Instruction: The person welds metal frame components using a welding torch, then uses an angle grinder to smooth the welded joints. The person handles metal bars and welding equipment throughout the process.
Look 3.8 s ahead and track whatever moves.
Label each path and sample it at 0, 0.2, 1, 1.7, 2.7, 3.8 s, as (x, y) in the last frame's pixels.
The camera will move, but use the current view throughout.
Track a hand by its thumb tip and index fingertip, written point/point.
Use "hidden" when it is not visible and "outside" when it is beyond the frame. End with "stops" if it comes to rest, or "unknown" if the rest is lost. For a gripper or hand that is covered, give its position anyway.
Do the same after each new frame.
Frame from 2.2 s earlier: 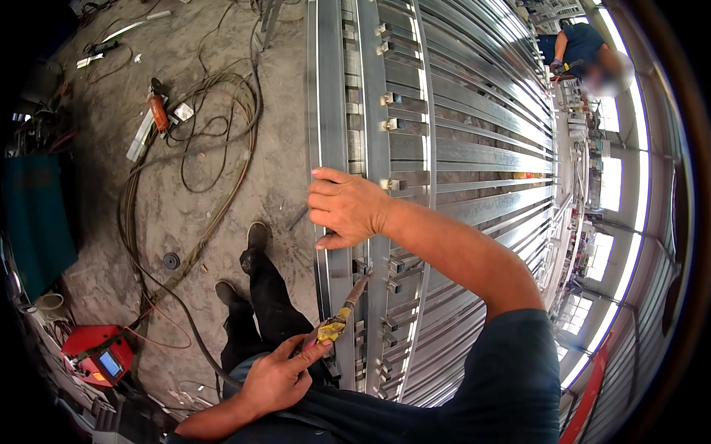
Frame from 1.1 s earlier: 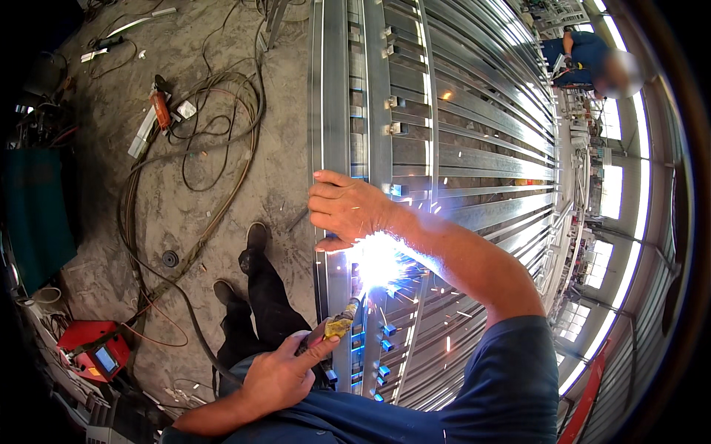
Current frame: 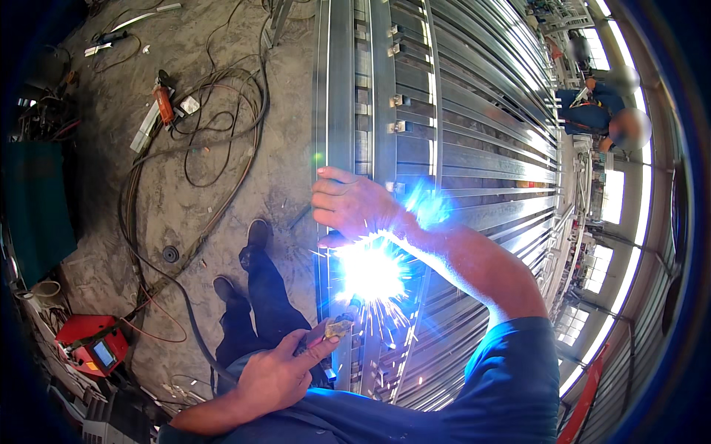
yellow-taped welding torch with cable: (338, 329) (339, 330) (282, 347) (265, 330) (201, 250) (206, 247)
left hand: (306, 373)/(335, 339) (302, 373)/(335, 341) (255, 394)/(279, 366) (225, 380)/(254, 342) (145, 300)/(178, 258) (144, 296)/(179, 249)
right hand: (322, 241)/(330, 216) (321, 240)/(329, 215) (314, 240)/(316, 215) (512, 347)/(492, 325) (305, 317)/(298, 306) (270, 295)/(303, 279)

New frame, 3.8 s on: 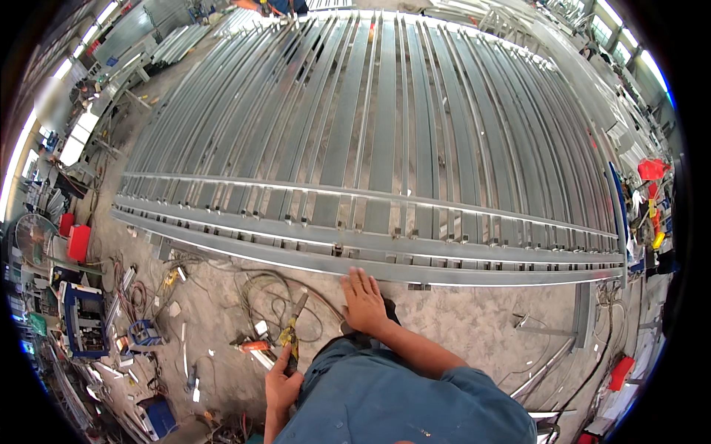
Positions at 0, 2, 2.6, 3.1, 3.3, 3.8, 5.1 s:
yellow-taped welding torch with cable: (289, 334) (571, 306) (588, 294) (605, 329) (606, 329) (636, 339) hidden
left hand: (298, 375)/(287, 347) (558, 317)/(565, 307) (580, 309)/(585, 299) (597, 345)/(603, 333) (598, 350)/(602, 336) (620, 361)/(634, 342) (446, 423)/(440, 422)

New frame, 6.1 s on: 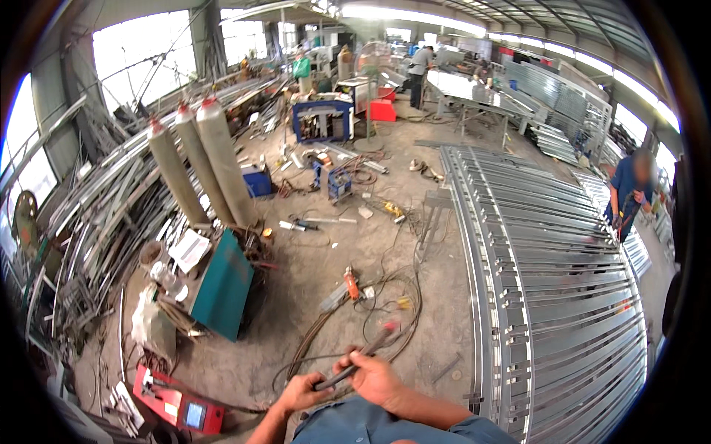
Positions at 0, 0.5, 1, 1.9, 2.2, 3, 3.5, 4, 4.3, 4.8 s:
yellow-taped welding torch with cable: (387, 330) (321, 356) (359, 346) (357, 352) (343, 341) (347, 403) hidden hidden hidden hidden
left hand: (329, 390)/(323, 386) (318, 380)/(316, 385) (337, 379)/(333, 387) (330, 366)/(336, 358) (298, 320)/(305, 312) (349, 402)/(356, 398) (351, 431)/(361, 426) (363, 432)/(372, 426) (360, 428)/(369, 422) (366, 426)/(375, 422)
right hand: (356, 354)/(350, 353) (439, 311)/(401, 314) (413, 376)/(413, 376) (371, 425)/(372, 429) (367, 430)/(363, 437) outside outside outside outside outside

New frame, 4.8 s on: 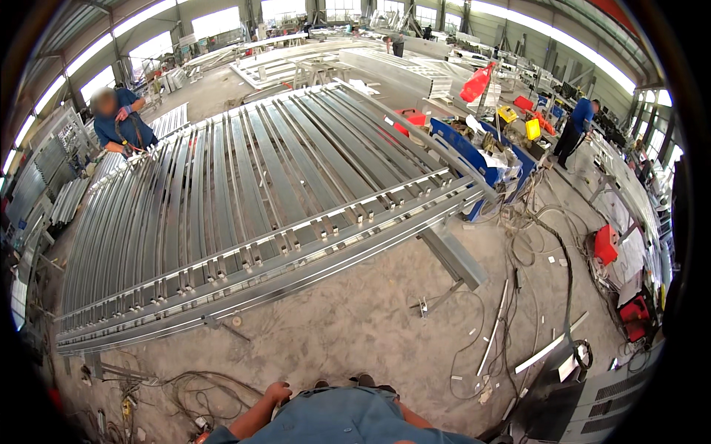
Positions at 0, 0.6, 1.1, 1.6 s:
left hand: (289, 393)/(286, 385) (298, 400)/(293, 393) (296, 400)/(292, 393) (299, 376)/(299, 368)
right hand: (369, 382)/(366, 385) (371, 389)/(369, 392) (402, 409)/(400, 413) (434, 409)/(427, 410)

